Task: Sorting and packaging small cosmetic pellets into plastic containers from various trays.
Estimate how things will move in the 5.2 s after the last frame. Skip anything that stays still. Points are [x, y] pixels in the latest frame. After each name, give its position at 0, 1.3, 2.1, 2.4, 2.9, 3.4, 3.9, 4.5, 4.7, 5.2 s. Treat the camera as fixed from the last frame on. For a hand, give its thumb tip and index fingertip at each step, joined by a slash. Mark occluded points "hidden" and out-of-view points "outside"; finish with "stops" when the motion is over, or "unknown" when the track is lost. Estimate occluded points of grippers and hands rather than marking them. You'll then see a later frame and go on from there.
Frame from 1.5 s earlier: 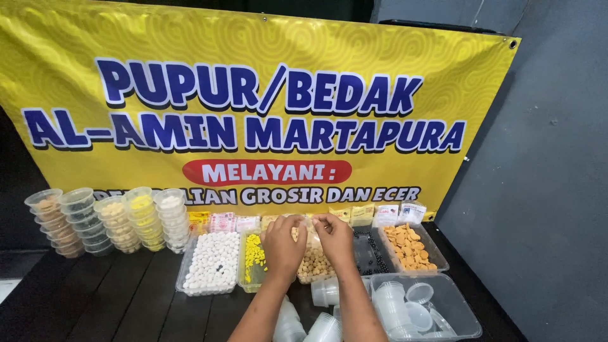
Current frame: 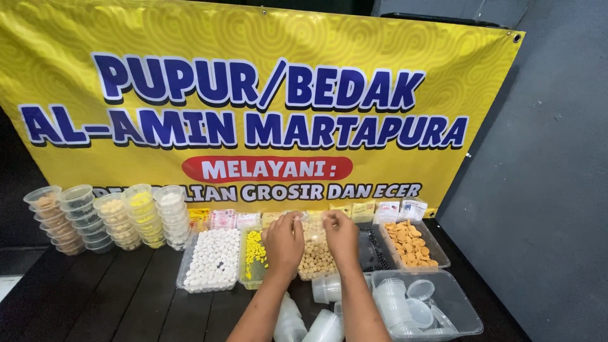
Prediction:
left hand: [297, 219]/[300, 219] [317, 245]/[300, 212] [318, 230]/[313, 216] [303, 217]/[307, 235] [302, 217]/[305, 234] [303, 222]/[308, 229] [301, 221]/[309, 228] [302, 222]/[309, 233] [304, 223]/[311, 228] [305, 224]/[307, 226]
right hand: [325, 222]/[322, 218] [320, 223]/[319, 217] [325, 210]/[322, 226] [310, 216]/[310, 233] [314, 216]/[312, 231] [316, 213]/[311, 225] [321, 214]/[316, 227] [319, 215]/[315, 230] [322, 213]/[314, 228] [319, 213]/[315, 233]

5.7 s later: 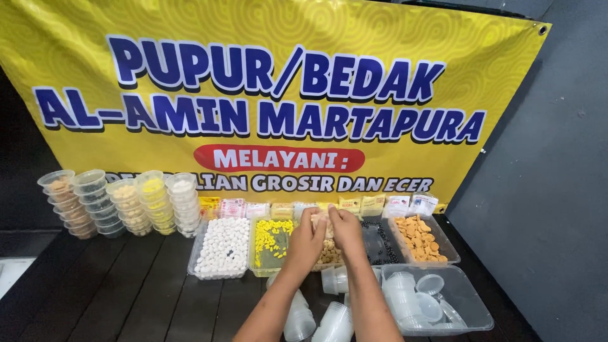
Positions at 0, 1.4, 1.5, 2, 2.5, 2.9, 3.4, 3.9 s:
small clear lidded cup of beige pellets: [321, 221] [318, 215] [319, 216] [319, 216] [319, 213] [272, 200] [128, 194] [125, 187]
left hand: [322, 220]/[322, 215] [305, 211]/[305, 203] [308, 209]/[308, 205] [306, 212]/[305, 203] [310, 213]/[302, 207] [269, 202]/[255, 192] [121, 207]/[115, 183] [117, 205]/[118, 179]
right hand: [332, 208]/[329, 222] [332, 211]/[328, 209] [332, 212]/[329, 208] [333, 212]/[331, 206] [335, 213]/[336, 206] [298, 190]/[287, 191] [162, 192]/[153, 190] [154, 189]/[150, 184]

